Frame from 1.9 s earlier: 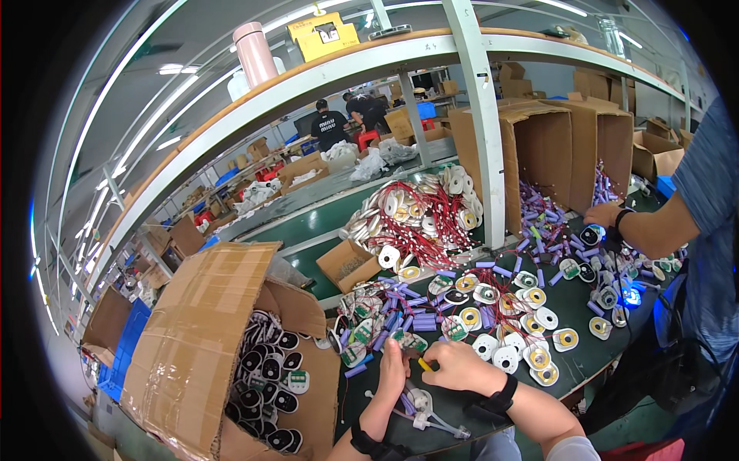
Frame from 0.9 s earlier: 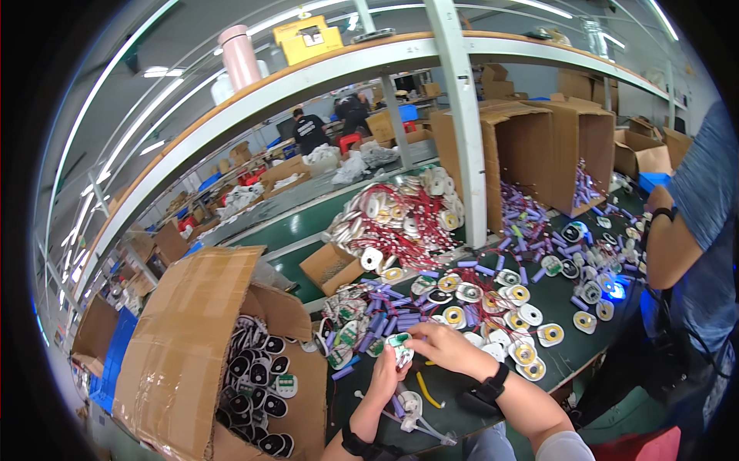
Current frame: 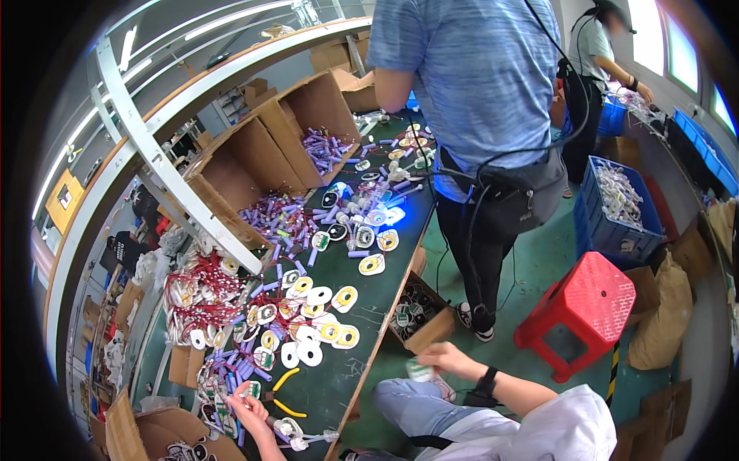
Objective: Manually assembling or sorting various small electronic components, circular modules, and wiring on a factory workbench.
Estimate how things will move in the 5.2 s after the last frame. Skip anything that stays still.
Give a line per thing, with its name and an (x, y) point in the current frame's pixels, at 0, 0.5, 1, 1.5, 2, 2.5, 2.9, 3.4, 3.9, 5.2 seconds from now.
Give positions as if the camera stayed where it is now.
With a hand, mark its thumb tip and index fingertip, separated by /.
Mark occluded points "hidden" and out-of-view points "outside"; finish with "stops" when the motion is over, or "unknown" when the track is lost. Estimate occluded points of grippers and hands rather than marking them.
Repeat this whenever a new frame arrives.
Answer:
white oval cap with green circuit board: (420, 369) (441, 349) hidden hidden hidden hidden hidden hidden hidden hidden
black-faced oval cap with green circuit board: outside outside outside outside outside outside outside (222, 445) (215, 416) (230, 410)
purple cylindrical battery with wire: (282, 434) (282, 434) (282, 434) (282, 434) (282, 434) (282, 434) (285, 435) (287, 433) (283, 436) (260, 406)
left hand: (228, 396)/(247, 386) (227, 396)/(246, 385) (232, 397)/(242, 385) (230, 399)/(249, 382) (234, 397)/(239, 385) (229, 405)/(221, 400) outside outside (218, 415)/(205, 406) (228, 409)/(240, 400)
right hand: (421, 361)/(421, 362) (435, 353)/(441, 359) (413, 378)/(418, 379) (268, 408)/(277, 401) (252, 397)/(264, 396) (271, 423)/(285, 415) (269, 423)/(279, 417) (259, 409)/(268, 407) (267, 424)/(275, 421) (237, 387)/(235, 390)

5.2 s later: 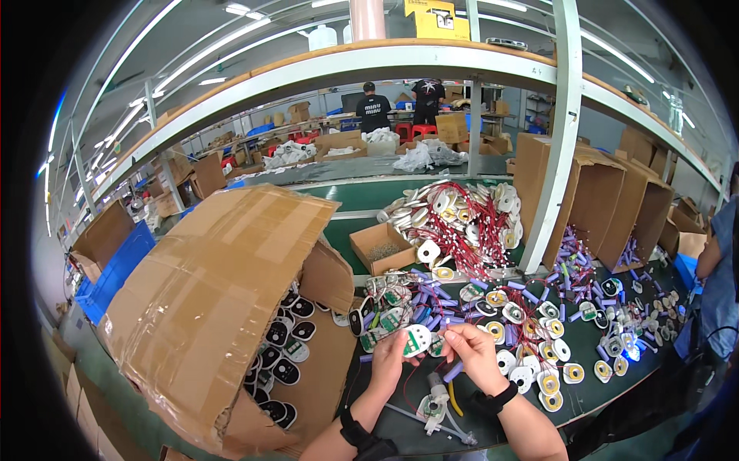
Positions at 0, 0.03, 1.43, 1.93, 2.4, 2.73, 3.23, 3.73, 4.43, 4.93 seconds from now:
black-faced oval cap with green circuit board: (416, 340) (417, 340) (423, 338) (427, 340) (428, 338) (427, 338) (427, 333) stops
left hand: (402, 330)/(417, 334) (404, 331)/(419, 335) (421, 341)/(422, 324) (426, 346)/(424, 323) (429, 349)/(426, 323) (429, 350)/(426, 323) (426, 345)/(421, 320) (425, 346)/(422, 321) (426, 345)/(422, 320) (422, 339)/(423, 323)
right hand: (451, 335)/(442, 333) (450, 335)/(442, 333) (444, 347)/(444, 345) (444, 349)/(443, 347) (444, 349)/(444, 347) (440, 351)/(442, 350) (437, 347)/(439, 345) (440, 348)/(440, 344) (439, 349)/(439, 343) (438, 342)/(438, 339)

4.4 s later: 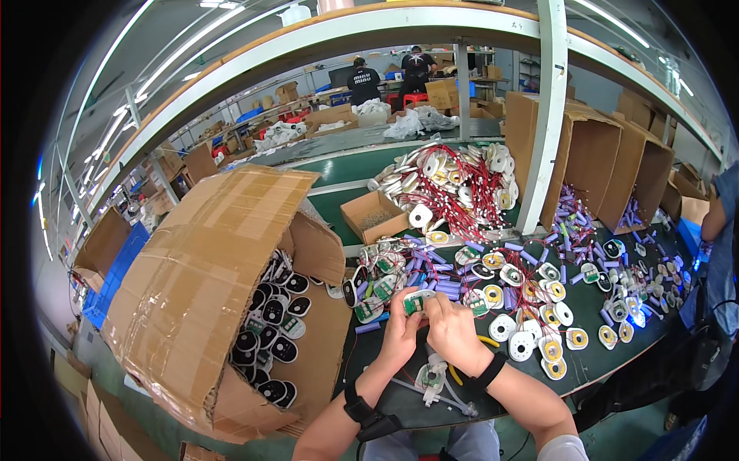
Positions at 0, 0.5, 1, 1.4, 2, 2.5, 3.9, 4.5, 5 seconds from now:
black-faced oval cap with green circuit board: (417, 301) (416, 296) (404, 292) (399, 293) (365, 284) (352, 288) (368, 288) (416, 305) (418, 311)
small pump motor with clear tubes: (433, 379) (433, 379) (433, 379) (433, 379) (433, 379) (430, 367) (439, 357) (448, 361) (448, 361)
left hand: (420, 313)/(415, 287) (416, 307)/(416, 291) (401, 302)/(408, 293) (394, 301)/(402, 292) (362, 292)/(365, 285) (348, 295)/(347, 284) (360, 294)/(361, 282) (410, 311)/(416, 302) (418, 315)/(420, 311)
right hand: (433, 317)/(432, 311) (432, 309)/(432, 307) (437, 309)/(435, 313) (429, 335)/(428, 325) (430, 335)/(429, 328) (442, 361)/(454, 354) (471, 288)/(461, 308) (441, 307)/(442, 309) (439, 314)/(442, 310)

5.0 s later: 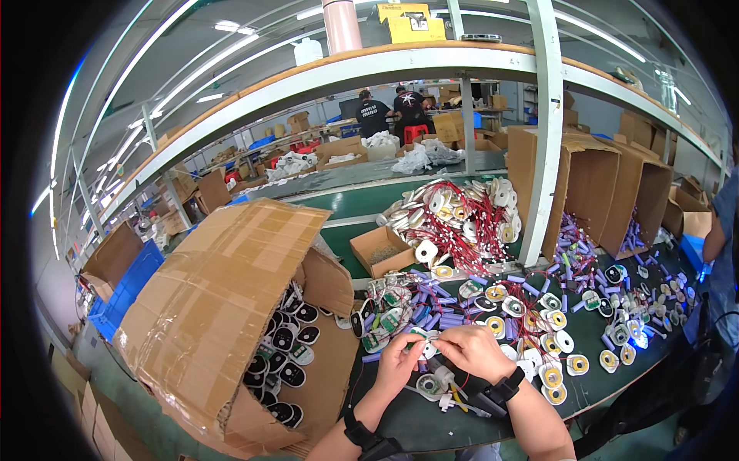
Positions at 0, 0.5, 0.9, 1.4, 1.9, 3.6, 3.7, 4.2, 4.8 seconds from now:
left hand: (423, 345)/(425, 342) (429, 349)/(428, 345) (428, 348)/(418, 319) (429, 350)/(427, 334) (428, 348)/(428, 334) (426, 348)/(424, 337) (426, 349)/(426, 338) (426, 348)/(427, 338) (416, 339)/(417, 330)

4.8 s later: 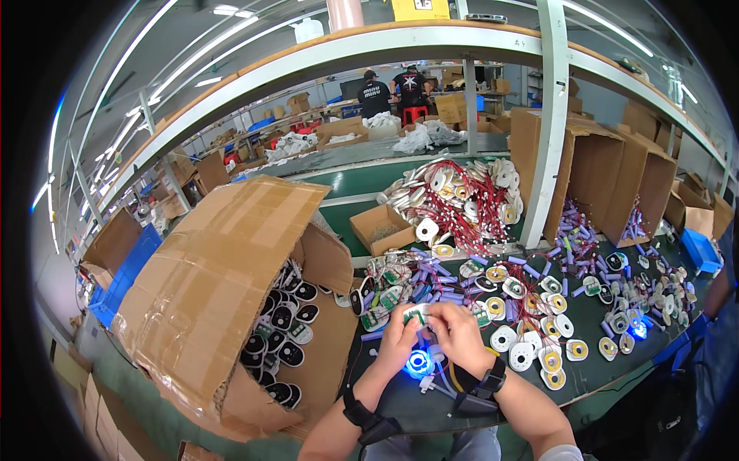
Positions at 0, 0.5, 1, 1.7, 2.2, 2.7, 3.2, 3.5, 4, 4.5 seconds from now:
black-faced oval cap with green circuit board: (417, 315) (368, 308) (367, 309) (375, 309) (362, 305) (358, 303) (353, 301) (352, 300) (353, 301) (382, 303)
small pump motor with clear tubes: (432, 371) (432, 371) (432, 371) (432, 371) (432, 371) (432, 371) (422, 368) (422, 376) (421, 386) (440, 376)
round LED ring module: (418, 363) (418, 363) (416, 346) (440, 339) (463, 324) (441, 328) (479, 310) stops
left hand: (416, 319)/(416, 310) (359, 312)/(363, 297) (357, 312)/(362, 297) (368, 308)/(371, 298) (353, 305)/(356, 296) (348, 303)/(352, 295) (345, 304)/(344, 293) (344, 302)/(344, 292) (346, 303)/(347, 292) (376, 302)/(374, 290)
right hand: (433, 320)/(436, 316) (420, 353)/(421, 334) (432, 335)/(426, 326) (445, 344)/(434, 327) (478, 308)/(475, 300) (460, 317)/(453, 310) (422, 391)/(416, 378) (431, 422)/(431, 413) (418, 384)/(415, 370) (423, 331)/(413, 339)

